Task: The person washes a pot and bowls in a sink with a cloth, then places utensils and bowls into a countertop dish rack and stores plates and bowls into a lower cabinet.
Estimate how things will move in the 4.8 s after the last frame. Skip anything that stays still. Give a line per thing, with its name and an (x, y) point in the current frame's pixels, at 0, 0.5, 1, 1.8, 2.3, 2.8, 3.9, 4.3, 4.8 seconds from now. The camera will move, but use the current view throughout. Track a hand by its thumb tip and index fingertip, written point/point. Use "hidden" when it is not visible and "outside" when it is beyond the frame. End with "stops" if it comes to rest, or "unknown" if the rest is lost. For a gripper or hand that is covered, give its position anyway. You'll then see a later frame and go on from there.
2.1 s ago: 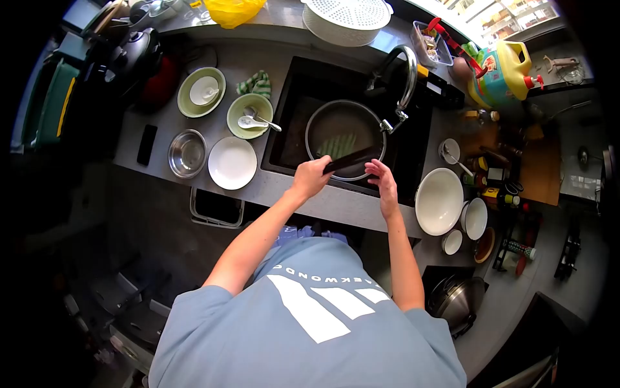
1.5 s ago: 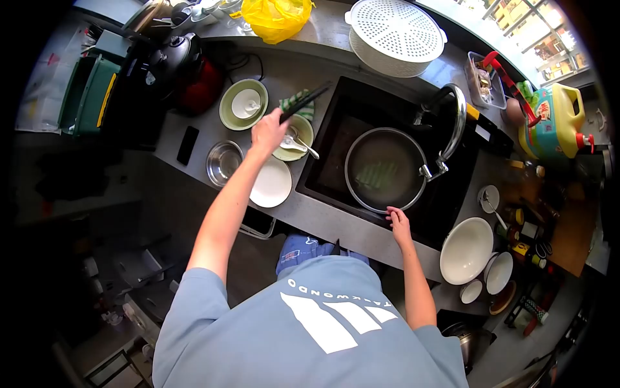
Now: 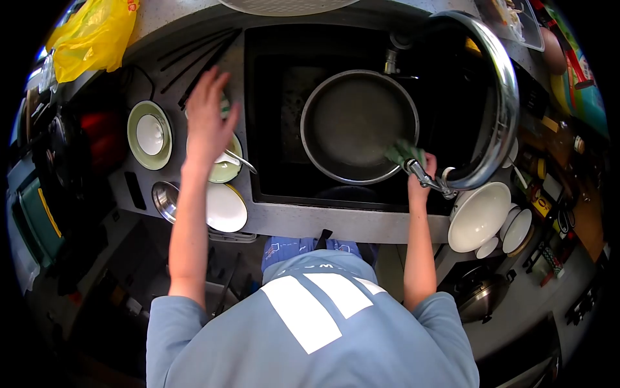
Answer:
large steel basin: (359, 127) (360, 126) (364, 134) (376, 146) (382, 153) (381, 161) (397, 167) (396, 169) (378, 164)
left hand: (234, 104)/(226, 74) (323, 158)/(299, 142) (325, 173)/(307, 154) (293, 197)/(291, 191) (291, 197)/(290, 193) unknown
right hand: (418, 157)/(420, 154) (410, 144)/(414, 143) (411, 153)/(412, 148) (417, 167)/(415, 162) (421, 173)/(424, 175) (422, 180)/(426, 185) (439, 193)/(441, 201) (440, 195)/(442, 203) (432, 184)/(431, 183)

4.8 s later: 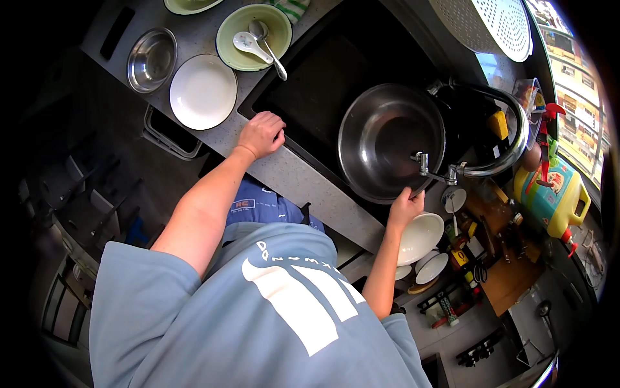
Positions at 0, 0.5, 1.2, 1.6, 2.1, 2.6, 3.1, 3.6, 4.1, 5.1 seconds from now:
large steel basin: (391, 144) (363, 118) (362, 118) (362, 118) (362, 118) (362, 118) (361, 115) (406, 144) (425, 157) (366, 127)
green striped dishcloth: hidden hidden (402, 171) (384, 151) (423, 107) (385, 163) (366, 163) (384, 187) (397, 196) (368, 176)
left hand: (279, 131)/(281, 127) (280, 130)/(280, 127) (279, 131)/(280, 127) (279, 131)/(280, 127) (280, 130)/(281, 127) (279, 130)/(282, 126) (280, 130)/(282, 127) (281, 131)/(282, 127) (280, 130)/(282, 127) (313, 114)/(303, 101)
right hand: (410, 185)/(409, 184) (387, 157)/(390, 152) (419, 173)/(421, 167) (407, 148)/(409, 143) (433, 112)/(440, 103) (399, 158)/(407, 160) (380, 158)/(380, 158) (407, 176)/(407, 183) (414, 191)/(415, 198) (389, 171)/(394, 166)

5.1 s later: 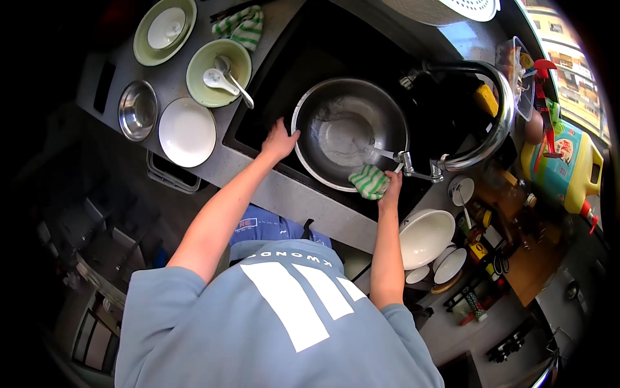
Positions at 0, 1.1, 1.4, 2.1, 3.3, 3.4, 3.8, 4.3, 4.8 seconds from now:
bundle of black chopsticks: (234, 10) (234, 10) (234, 10) (234, 10) (256, 1) (257, 2) outside (317, 174) (342, 236)
large steel basin: (350, 134) (364, 125) (360, 124) stops
green striped dishcloth: (369, 181) (358, 180) (359, 163) (353, 143) (339, 131) stops
left hand: (297, 132)/(286, 120) (415, 101)/(398, 97) (419, 114)/(412, 114) (354, 143)/(363, 133) outside outside outside (324, 177)/(318, 170) (349, 240)/(351, 233)
right hand: (386, 173)/(391, 167) (381, 178)/(378, 177) (387, 162)/(384, 154) (376, 154)/(379, 151) (359, 259)/(362, 252) (363, 254)/(365, 246) (355, 268)/(355, 260) (342, 248)/(359, 231) (345, 260)/(344, 256)

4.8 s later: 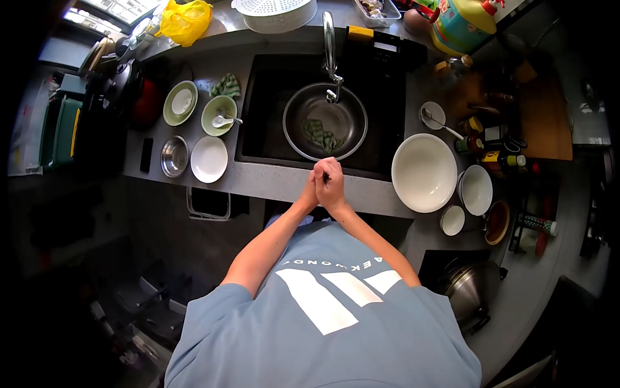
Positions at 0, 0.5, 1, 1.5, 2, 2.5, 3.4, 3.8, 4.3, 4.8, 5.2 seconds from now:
bundle of black chopsticks: (325, 178) (331, 183) (312, 188) (281, 189) (273, 182) (229, 196) (77, 229) (34, 137) (44, 81) (48, 80) (57, 77)
left hand: (335, 181)/(334, 175) (333, 183)/(335, 178) (311, 189)/(309, 190) (266, 198)/(265, 187) (238, 214)/(237, 207) (225, 228)/(218, 215) (97, 241)/(97, 234) (89, 215)/(90, 208) (74, 205)/(76, 201) (56, 195)/(58, 193) (56, 193)/(57, 192)
right hand: (312, 168)/(317, 173) (316, 175)/(317, 178) (291, 186)/(297, 192) (276, 178)/(282, 185) (262, 169)/(273, 180) (219, 185)/(232, 196) (62, 221)/(72, 230) (27, 132)/(34, 133) unknown

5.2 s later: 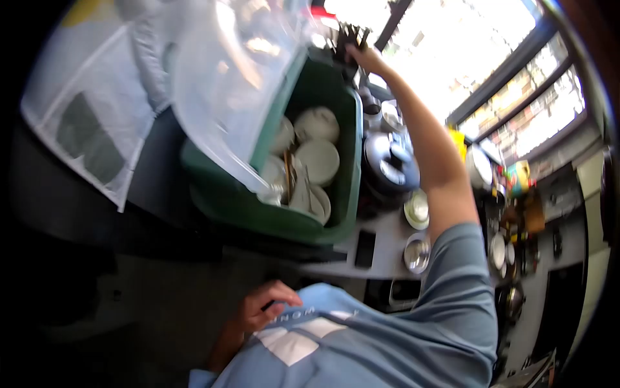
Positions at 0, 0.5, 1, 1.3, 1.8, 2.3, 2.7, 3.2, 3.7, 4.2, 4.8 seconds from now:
small steel bowl: (418, 254) (418, 254) (418, 254) (418, 254) (413, 253) (417, 254) (448, 270) (450, 273) (449, 271) (426, 265) (414, 252)
small white bowl: (420, 208) (420, 208) (420, 208) (420, 208) (420, 208) (420, 208) (420, 208) (420, 208) (420, 208) (424, 207) (441, 233)
white ceramic spoon: (424, 210) (424, 210) (424, 210) (424, 210) (424, 210) (424, 210) (424, 210) (424, 210) (424, 210) (426, 209) (442, 235)

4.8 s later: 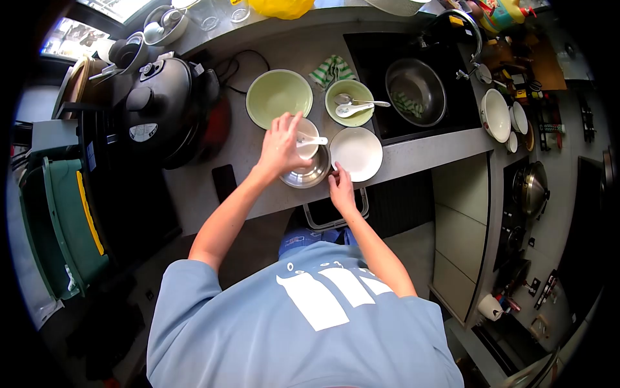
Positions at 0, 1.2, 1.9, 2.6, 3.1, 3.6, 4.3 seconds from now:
small white bowl: (301, 140) (307, 163) stops
white ceramic spoon: (310, 141) (350, 157) (412, 201) (476, 190) (489, 173) (492, 140) (509, 130)
white ceramic spoon: (352, 110) (352, 110) (356, 105) (421, 125) (486, 166) (490, 139) (506, 129)
left hand: (306, 159)/(300, 112) (338, 155)/(344, 124) (365, 107)/(368, 101) (430, 132)/(431, 126) (491, 187)/(498, 173) (500, 158)/(506, 151) (509, 138)/(516, 130)
right hand: (331, 176)/(337, 162) (357, 179)/(352, 168) (424, 214)/(420, 209) (482, 199)/(479, 195) (493, 178)/(492, 176) (497, 157)/(497, 156) (524, 131)/(524, 135)

